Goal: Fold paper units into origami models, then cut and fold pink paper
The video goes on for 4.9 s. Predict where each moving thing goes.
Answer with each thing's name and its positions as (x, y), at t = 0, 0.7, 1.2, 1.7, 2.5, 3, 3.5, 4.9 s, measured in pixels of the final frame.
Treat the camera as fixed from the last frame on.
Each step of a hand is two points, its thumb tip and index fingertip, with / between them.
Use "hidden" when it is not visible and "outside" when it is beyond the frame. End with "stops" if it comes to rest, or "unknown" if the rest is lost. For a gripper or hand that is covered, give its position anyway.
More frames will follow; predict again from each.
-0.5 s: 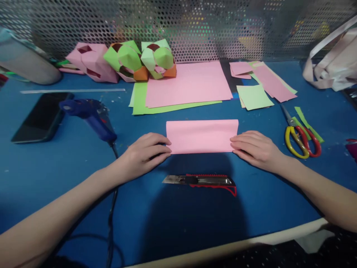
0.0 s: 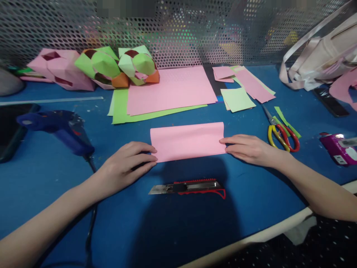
left hand: (151, 162)/(158, 161) (150, 162)/(158, 162) (151, 162)/(158, 162) (151, 161)/(158, 162) (146, 163)/(155, 163) (143, 162)/(159, 164) (167, 158)/(164, 160) (188, 149)/(196, 135)
right hand: (233, 152)/(226, 153) (232, 152)/(225, 153) (233, 152)/(225, 153) (237, 150)/(223, 152) (237, 152)/(222, 153) (237, 153)/(222, 153) (221, 151)/(215, 145) (201, 142)/(186, 128)

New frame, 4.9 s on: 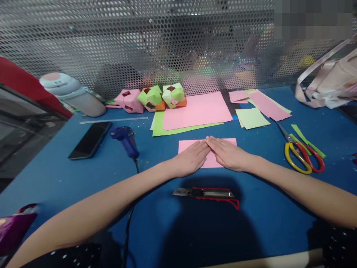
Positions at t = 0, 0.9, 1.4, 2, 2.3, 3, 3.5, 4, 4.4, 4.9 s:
pink paper sheet: (208, 153) (208, 153) (205, 147) (200, 130) (206, 132) (203, 147) (205, 147) (206, 151) (206, 153) (208, 153)
red utility knife: (207, 194) (207, 194) (207, 194) (207, 194) (207, 194) (209, 194) (234, 178) (262, 145) (259, 154) (263, 163)
left hand: (206, 160)/(213, 148) (187, 152)/(184, 135) (184, 137)/(184, 131) (194, 132)/(195, 134) (180, 139)/(185, 139) (178, 167)/(174, 163) (204, 157)/(204, 138) (203, 151)/(205, 136) (200, 144)/(202, 144) (204, 152)/(214, 143)
right hand: (217, 154)/(205, 141) (225, 148)/(223, 135) (223, 133)/(223, 137) (203, 128)/(208, 133) (232, 127)/(230, 131) (223, 207)/(219, 181) (253, 184)/(240, 177) (271, 155)/(269, 146) (269, 159)/(262, 151) (273, 169)/(263, 160)

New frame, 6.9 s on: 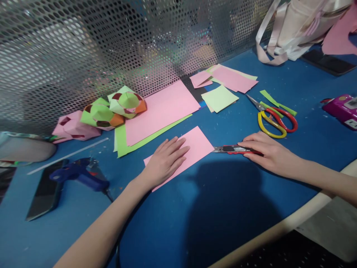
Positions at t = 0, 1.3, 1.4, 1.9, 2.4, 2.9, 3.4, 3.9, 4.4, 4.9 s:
red utility knife: (239, 150) (237, 153) (237, 152) (236, 152) (236, 154) (234, 157) (234, 159) (232, 160) (230, 162) (226, 163)
right hand: (248, 153)/(236, 146) (246, 156)/(235, 149) (245, 156)/(235, 148) (245, 157)/(235, 150) (245, 159)/(236, 151) (245, 164)/(237, 154) (244, 166)/(237, 156) (242, 167)/(233, 157) (240, 170)/(230, 159) (237, 170)/(227, 161)

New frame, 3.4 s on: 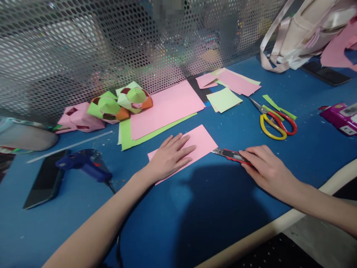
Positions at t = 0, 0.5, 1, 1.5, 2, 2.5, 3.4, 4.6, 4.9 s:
red utility knife: (237, 157) (235, 157) (232, 159) (229, 160) (227, 162) (226, 164) (221, 167) (210, 172) (210, 172)
left hand: (190, 159)/(194, 147) (190, 159)/(194, 147) (191, 159)/(195, 147) (190, 159)/(195, 147) (189, 156)/(195, 147) (189, 156)/(195, 147) (190, 157)/(196, 148) (190, 156)/(196, 147) (179, 156)/(187, 151)
right hand: (246, 164)/(240, 154) (244, 165)/(236, 155) (242, 167)/(233, 157) (239, 167)/(230, 158) (237, 168)/(228, 159) (237, 171)/(227, 161) (232, 175)/(223, 165) (220, 179)/(210, 169) (221, 179)/(211, 169)

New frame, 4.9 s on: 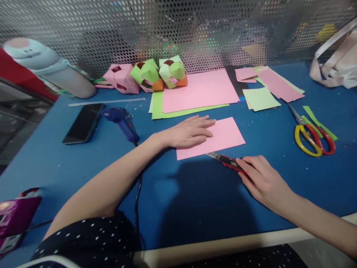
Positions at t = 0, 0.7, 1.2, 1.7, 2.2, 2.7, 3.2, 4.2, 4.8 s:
pink paper sheet: (210, 138) (210, 138) (210, 138) (210, 138) (207, 138) (209, 139) (208, 139) (206, 115) (188, 105)
pink paper half-sheet: hidden hidden hidden hidden hidden hidden hidden (218, 143) (224, 108)
red utility knife: (232, 164) (223, 164) (218, 167) (202, 167) (217, 174) stops
left hand: (206, 140)/(212, 138) (203, 141)/(211, 133) (203, 141)/(211, 133) (203, 141)/(212, 133) (202, 141)/(210, 129) (205, 136)/(212, 121) (207, 131)/(207, 118) (189, 108)/(188, 114) (175, 102)/(176, 109)
right hand: (243, 173)/(236, 161) (236, 174)/(227, 163) (226, 175)/(218, 164) (213, 176)/(207, 163) (238, 147)/(231, 141) (234, 128)/(227, 117) (231, 122)/(226, 117) (223, 133)/(224, 120) (243, 106)/(245, 111)

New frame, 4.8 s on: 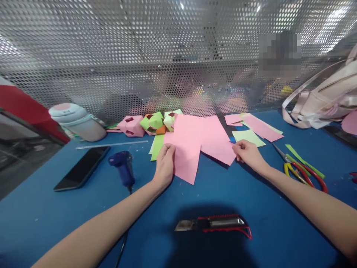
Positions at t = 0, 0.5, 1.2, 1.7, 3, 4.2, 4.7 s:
pink paper sheet: (185, 147) (207, 157) (208, 175) (203, 177) (210, 149) (212, 166) (212, 166)
left hand: (174, 146)/(175, 151) (193, 156)/(193, 160) (203, 161)/(198, 161) (195, 159)/(200, 155) (196, 151)/(199, 151) (199, 158)/(198, 166) (201, 159)/(198, 165)
right hand: (233, 146)/(236, 151) (222, 157)/(223, 154) (220, 173)/(211, 164) (216, 189)/(202, 182) (220, 153)/(222, 154) (223, 155)/(222, 158) (223, 155)/(223, 159)

